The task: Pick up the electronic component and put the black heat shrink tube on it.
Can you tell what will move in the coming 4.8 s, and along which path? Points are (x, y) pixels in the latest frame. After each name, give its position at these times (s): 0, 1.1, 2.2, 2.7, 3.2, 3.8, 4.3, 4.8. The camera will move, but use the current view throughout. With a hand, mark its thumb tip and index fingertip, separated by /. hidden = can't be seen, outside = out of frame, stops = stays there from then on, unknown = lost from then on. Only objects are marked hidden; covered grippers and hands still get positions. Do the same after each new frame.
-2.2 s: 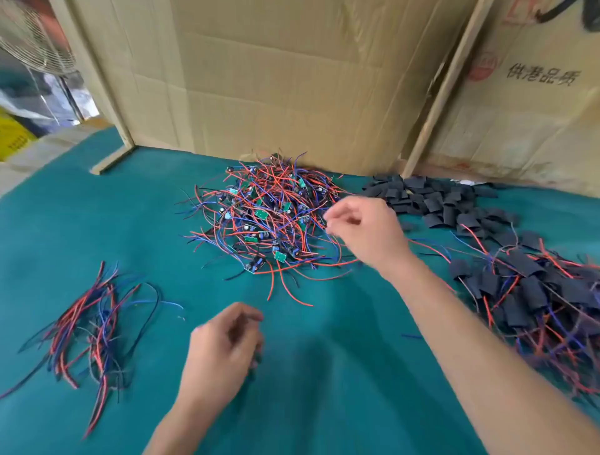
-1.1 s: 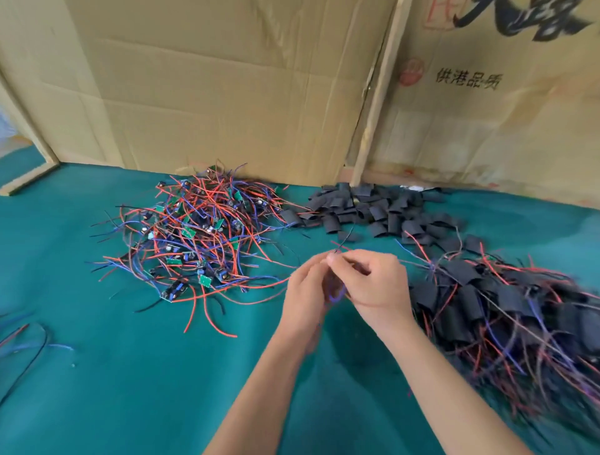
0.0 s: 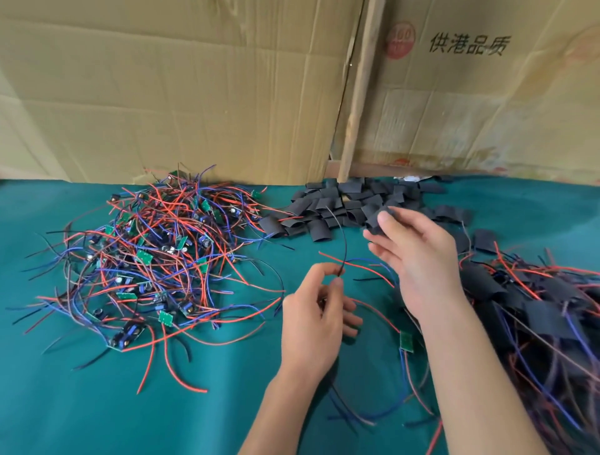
small circuit board with wires: (328, 289) (322, 294) (376, 277) hidden hidden hidden hidden hidden
black heat shrink tube: (378, 220) (333, 268) (378, 269) hidden hidden hidden hidden hidden
small circuit board with wires: hidden hidden (189, 306) (189, 306) (214, 317) (310, 293) (326, 295) (317, 295)
left hand: (334, 279)/(348, 279) (326, 300)/(330, 277) (353, 288)/(348, 278) unknown
right hand: (381, 217)/(384, 212) (329, 267)/(332, 254) (369, 269)/(369, 263) unknown

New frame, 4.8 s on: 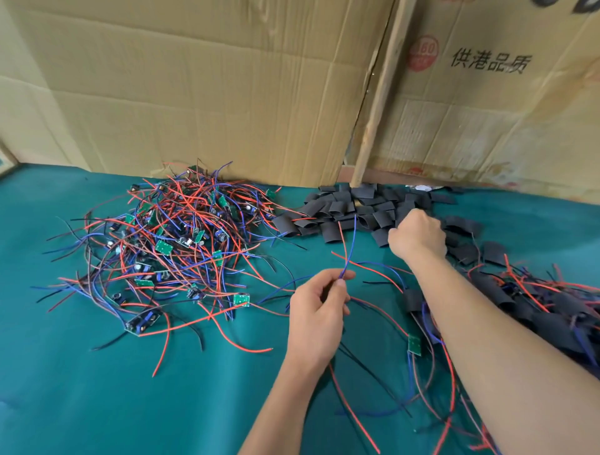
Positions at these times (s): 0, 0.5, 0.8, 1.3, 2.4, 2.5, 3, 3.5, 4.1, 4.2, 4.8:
small circuit board with wires: (327, 295) (327, 293) (329, 295) (331, 302) (331, 297) (334, 292) (349, 279) (348, 282) (354, 279) (354, 277) (380, 278)
black heat shrink tube: (403, 217) (385, 221) (385, 211) (383, 229) (334, 285) (346, 274) (364, 266) (357, 275) (360, 273) (360, 272) (382, 275)
left hand: (339, 283)/(355, 279) (336, 292)/(358, 276) (341, 292)/(362, 278) (340, 296)/(364, 286) (341, 302)/(327, 252) (343, 297)/(332, 255) (342, 290)/(348, 282) (336, 290)/(345, 274) (346, 285)/(341, 278) (345, 285)/(338, 279) (360, 283)/(361, 293)
right hand: (397, 236)/(407, 232) (389, 216)/(402, 203) (393, 205)/(404, 195) (386, 224)/(393, 210) (335, 280)/(335, 273) (349, 265)/(349, 259) (368, 249)/(369, 249) (352, 260)/(353, 262) (358, 255)/(359, 259) (354, 256)/(355, 259) (372, 262)/(374, 265)

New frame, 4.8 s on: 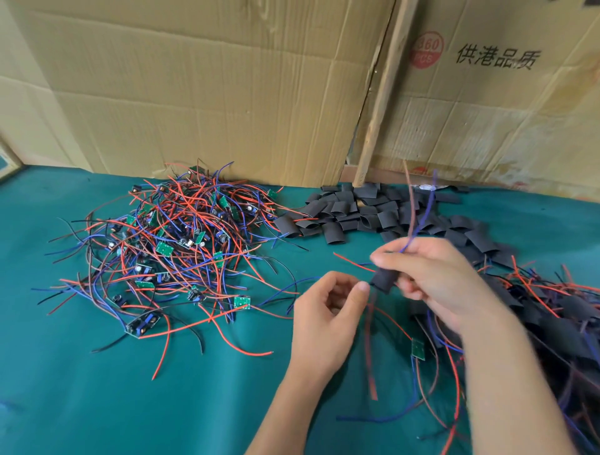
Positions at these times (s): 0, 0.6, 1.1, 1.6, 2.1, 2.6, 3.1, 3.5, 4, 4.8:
small circuit board with wires: (243, 302) (239, 304) (292, 226) (336, 289) (309, 288) (312, 288) (327, 292) (326, 297) (338, 290) (349, 278)
black heat shrink tube: hidden hidden hidden hidden hidden (375, 220) (409, 221) (382, 229) (356, 262) (361, 258)
right hand: (374, 264)/(376, 267) (243, 287)/(241, 275) (270, 213)/(281, 208) (330, 298)/(322, 284) (320, 236)/(339, 231) (373, 222)/(378, 206) (411, 218)/(427, 218) (377, 232)/(401, 216) (351, 267)/(359, 249) (356, 257)/(362, 248)

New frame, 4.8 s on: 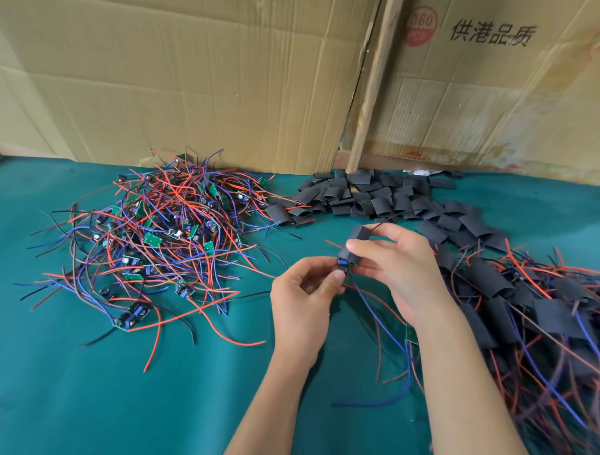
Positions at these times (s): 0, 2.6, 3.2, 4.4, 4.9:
small circuit board with wires: hidden (285, 159) (322, 272) (318, 278) (330, 285)
small circuit board with wires: hidden (281, 196) (317, 210) stops
left hand: (338, 274)/(339, 264) (335, 280)/(345, 268) (310, 252)/(332, 262) (315, 255)/(323, 277) (324, 285)/(346, 263)
right hand: (350, 244)/(356, 234) (276, 172)/(282, 163) (325, 296)/(304, 272) (358, 250)/(365, 235) (356, 237)/(362, 232)

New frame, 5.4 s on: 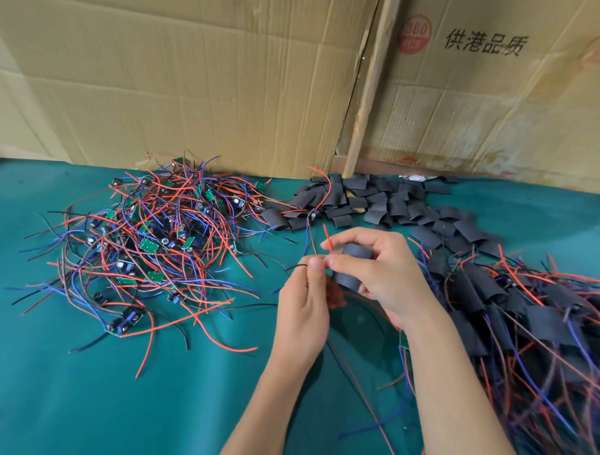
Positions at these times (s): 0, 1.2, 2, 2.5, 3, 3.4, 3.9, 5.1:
small circuit board with wires: (326, 293) (327, 306) (322, 324) (324, 307) (322, 300) (309, 286) (313, 291) (331, 299)
black heat shrink tube: (352, 265) (352, 271) (366, 264) (349, 268) (355, 269) (357, 246) (341, 247) (388, 235)
left hand: (315, 257)/(339, 271) (319, 260)/(346, 316) (327, 283)/(334, 243) (321, 261)/(337, 250) (332, 274)/(324, 310) (312, 262)/(329, 267) (329, 272)/(333, 290) (342, 304)/(347, 284)
right hand: (324, 261)/(325, 249) (325, 260)/(321, 256) (346, 240)/(344, 241) (324, 248)/(323, 245) (320, 267)/(318, 259) (332, 253)/(331, 238) (330, 237)/(335, 233) (380, 225)/(399, 215)

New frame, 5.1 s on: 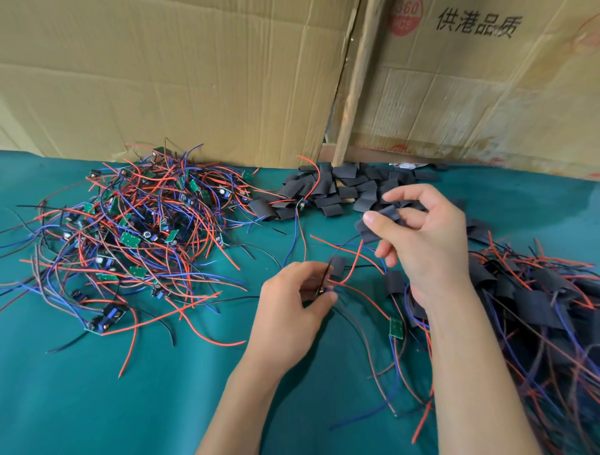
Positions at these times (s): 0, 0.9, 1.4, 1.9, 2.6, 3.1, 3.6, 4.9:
small circuit board with wires: (321, 290) (298, 259) (302, 254) (311, 252) (310, 263) (421, 280) hidden hidden
black heat shrink tube: (377, 223) (334, 221) (320, 233) (324, 233) (314, 255) (421, 275) hidden hidden
small circuit board with wires: (302, 204) (302, 204) (302, 204) (302, 204) (302, 204) (302, 204) (302, 204) (292, 213)
left hand: (332, 295)/(336, 274) (313, 259)/(302, 251) (311, 258)/(301, 242) (308, 261)/(306, 256) (305, 266)/(303, 261) (313, 277)/(320, 277) (302, 274)/(311, 268) (276, 261)/(280, 261)
right hand: (369, 212)/(388, 202) (336, 214)/(350, 207) (310, 223)/(320, 213) (315, 218)/(326, 218) (301, 242)/(307, 244) (396, 244)/(419, 254) (316, 275)/(320, 249) (252, 206)/(262, 208)

